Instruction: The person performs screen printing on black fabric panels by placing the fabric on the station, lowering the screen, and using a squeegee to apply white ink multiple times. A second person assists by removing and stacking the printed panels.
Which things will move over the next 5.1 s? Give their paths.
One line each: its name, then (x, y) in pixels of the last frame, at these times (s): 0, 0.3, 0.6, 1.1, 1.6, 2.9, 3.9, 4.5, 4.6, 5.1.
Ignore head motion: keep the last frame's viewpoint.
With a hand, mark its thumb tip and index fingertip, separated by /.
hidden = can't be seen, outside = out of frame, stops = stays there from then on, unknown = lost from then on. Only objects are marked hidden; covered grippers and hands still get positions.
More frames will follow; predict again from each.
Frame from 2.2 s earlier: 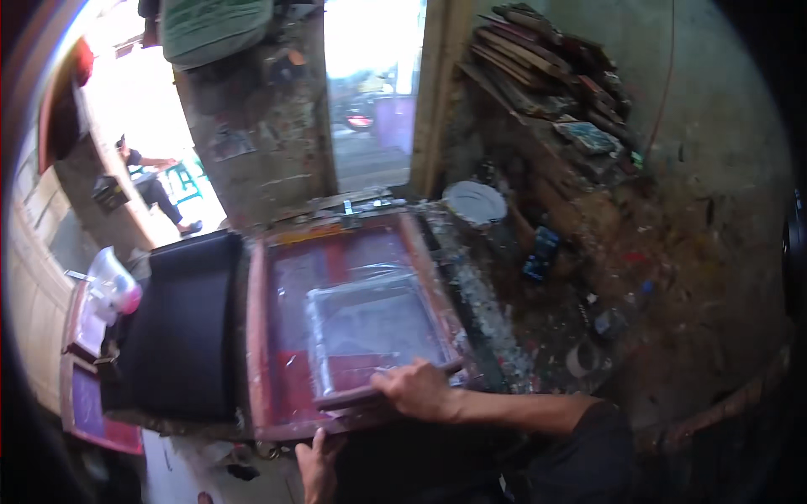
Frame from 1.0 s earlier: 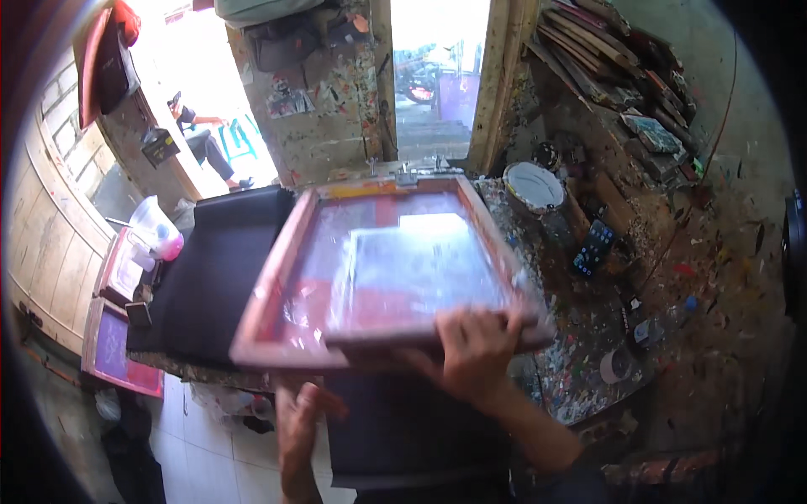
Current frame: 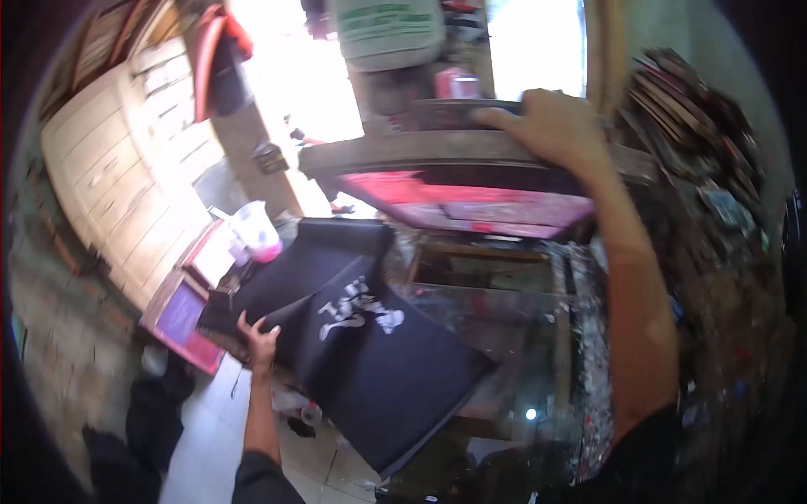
wooden screen printing frame: (473, 195) (472, 195) (469, 180) (444, 191) (435, 195) (468, 337) stops
wooden squeegee: (485, 117) (495, 116) (499, 108) hidden hidden (475, 430) stops
ink-covered spoon: hidden hidden hidden hidden hidden (612, 282) (617, 270) (613, 258) (624, 252) (524, 326)
black fabric panel: (372, 359) (377, 363) (317, 336) (324, 339) (324, 339) hidden hidden hidden hidden hidden
black fabric panel: hidden hidden (390, 413) (442, 383) (475, 399) hidden hidden hidden hidden (457, 452)
left hand: (277, 329)/(254, 313) (284, 331)/(277, 322) (222, 269)/(220, 264) (463, 446)/(470, 418) (470, 498)/(492, 474) (411, 425)/(411, 427) (416, 421)/(417, 423) (412, 429)/(413, 429) (411, 434)/(413, 433) (410, 439)/(406, 441)
right hand: (477, 118)/(532, 122) (479, 118)/(534, 116) (485, 112)/(531, 112) (452, 108)/(493, 100) (460, 107)/(490, 97) (615, 285)/(618, 297) (622, 264)/(623, 272) (627, 263)/(622, 263) (636, 262)/(630, 263) (549, 332)/(543, 342)

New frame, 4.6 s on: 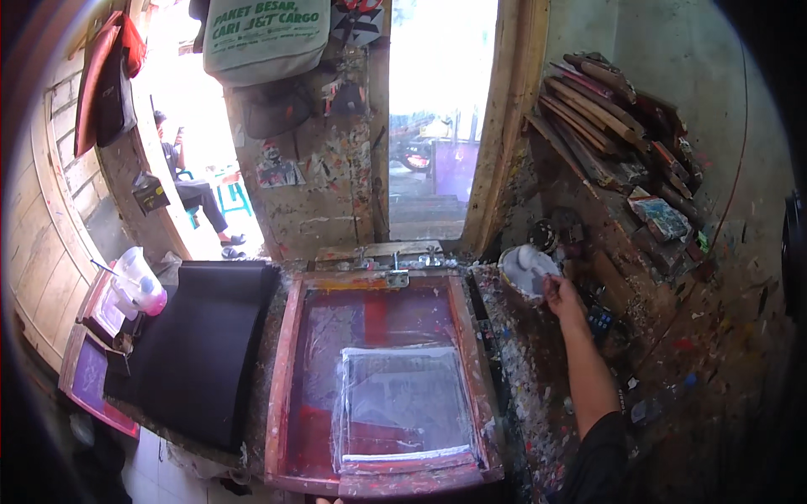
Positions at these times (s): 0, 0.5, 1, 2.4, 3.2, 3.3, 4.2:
wooden screen printing frame: (381, 374) (381, 374) (381, 374) (381, 374) (368, 315) (362, 301) (367, 210)
wooden squeegee: (411, 479) (411, 479) (411, 479) (409, 451) (395, 296) (387, 266) (375, 124)
ink-covered spoon: (538, 266) (440, 361) (445, 407) hidden hidden hidden hidden
left hand: (345, 487)/(346, 483) (345, 494)/(342, 495) outside/(348, 503) (365, 459)/(352, 448) (291, 393)/(251, 373) (296, 383)/(260, 362) (215, 460)/(206, 455)
right hand: (552, 275)/(546, 276) (469, 364)/(463, 375) (477, 405)/(476, 421) (466, 443)/(461, 442) (393, 347)/(453, 303) (388, 304)/(455, 265) (394, 123)/(451, 127)

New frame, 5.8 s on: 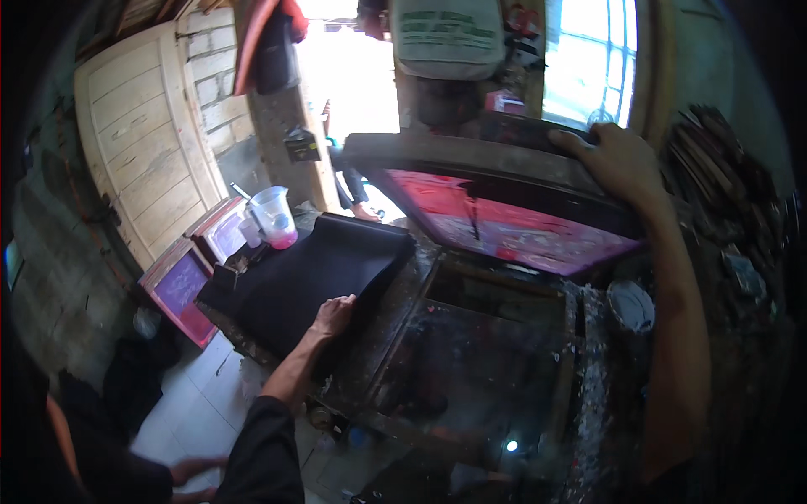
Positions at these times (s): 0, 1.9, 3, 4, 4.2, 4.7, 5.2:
wooden screen printing frame: (504, 214) (510, 226) (502, 318) (478, 359) (478, 359) (478, 359) (490, 312)
wooden squeegee: (536, 134) hidden (529, 309) (512, 343) (508, 339) (470, 441) (519, 301)
black fabric panel: (322, 283) (476, 419) (471, 443) stops
left hand: (352, 309)/(348, 304) (370, 413)/(373, 397) (397, 399)/(385, 366) (481, 341)/(476, 328) (480, 341)/(472, 325) (414, 450)/(411, 411) (407, 339)/(387, 318)
right hand: (555, 136)/(598, 154) (547, 137)/(570, 117) (525, 315)/(573, 298) (535, 356)/(545, 349) (527, 358)/(542, 348) (506, 458)/(518, 450) (531, 309)/(581, 300)

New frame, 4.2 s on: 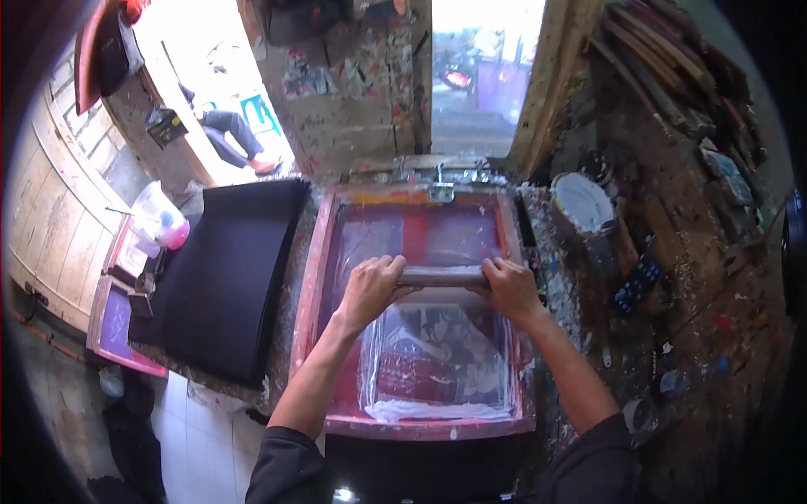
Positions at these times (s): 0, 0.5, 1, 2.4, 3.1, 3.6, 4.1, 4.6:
wooden screen printing frame: (416, 302) (416, 302) (410, 253) (420, 150) (419, 303) stops
wooden squeegee: (444, 276) (438, 411) (440, 260) (442, 76) (451, 380) (446, 276) (446, 375) (439, 411)
black fabric panel: hidden hidden hidden (429, 379) (422, 468) stops
left hand: (411, 287)/(396, 272) (382, 436)/(358, 402) (305, 342)/(270, 322) (368, 470)/(355, 428) (396, 387)/(377, 374) (405, 283)/(395, 269) (398, 377)/(389, 369) (344, 428)/(331, 408)
right hand: (473, 292)/(489, 276) (486, 418)/(496, 407) (462, 273)/(541, 234) (462, 72)/(545, 73) (501, 383)/(501, 377) (493, 279)/(494, 274) (506, 373)/(502, 371) (436, 430)/(465, 408)

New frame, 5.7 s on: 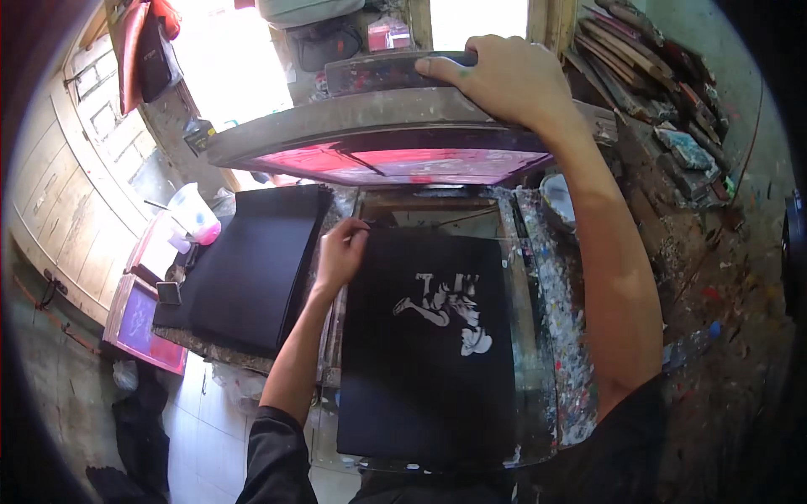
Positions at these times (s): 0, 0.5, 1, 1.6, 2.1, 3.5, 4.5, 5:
wooden screen printing frame: (410, 149) (397, 140) (411, 205) (424, 274) (431, 286) (415, 168) (401, 126) (396, 123)
wooden squeegee: (416, 72) (387, 56) (421, 194) (449, 327) (451, 293) (440, 113) (417, 38) (355, 29)
black fabric panel: (426, 346) (243, 297) (250, 275) (250, 275) (250, 275) (250, 275) hidden hidden
black fabric panel: hidden (441, 338) (444, 343) (436, 427) (436, 427) (436, 427) (425, 336) (258, 295)
left hand: (354, 234)/(358, 229) (168, 304)/(156, 291) (375, 419)/(367, 374) (360, 364)/(357, 357) (375, 388)/(375, 391) (406, 327)/(407, 289) (367, 261)/(362, 245) (152, 326)/(142, 325)
right hand: (420, 71)/(479, 65) (427, 45)/(467, 39) unknown

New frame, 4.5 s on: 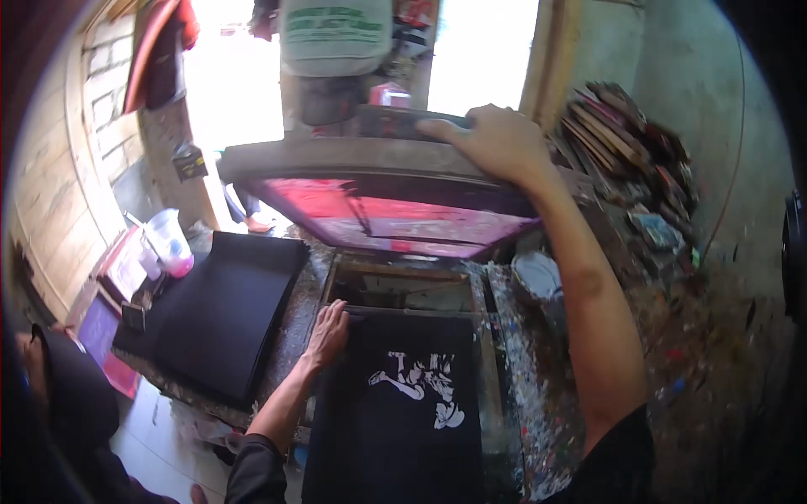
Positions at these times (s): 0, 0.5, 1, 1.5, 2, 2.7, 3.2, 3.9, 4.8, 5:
wooden screen printing frame: (397, 202) (388, 201) (420, 239) (419, 344) (399, 350) (389, 346) (369, 293) (396, 215) (409, 214) (417, 251)
wooden squeegee: (435, 125) (377, 102) (403, 241) (430, 377) (426, 381) (420, 433) (429, 279) (426, 152) (410, 124) (410, 194)
black fabric panel: (397, 403) (233, 343) (275, 331) (275, 331) hidden hidden hidden hidden hidden hidden
black fabric panel: hidden (389, 407) (431, 417) (416, 486) (416, 486) (416, 486) (416, 486) (320, 354) (259, 367) (259, 367)
left hand: (345, 326)/(342, 310) (122, 349)/(111, 345) (349, 479)/(340, 437) (325, 417)/(308, 395) (351, 450)/(347, 455) (354, 448)/(350, 447) (376, 345)/(369, 323) (221, 306)/(223, 302) (354, 469)/(344, 431) (355, 471)/(346, 432)
right hand: (423, 131)/(476, 143) (429, 118)/(470, 121) (411, 133)/(449, 126) (402, 392)/(428, 367) (429, 379)/(427, 378) (409, 448)/(419, 431) (433, 281)/(481, 262) (432, 150)/(483, 153) (432, 130)/(462, 112) (431, 161)/(459, 149)

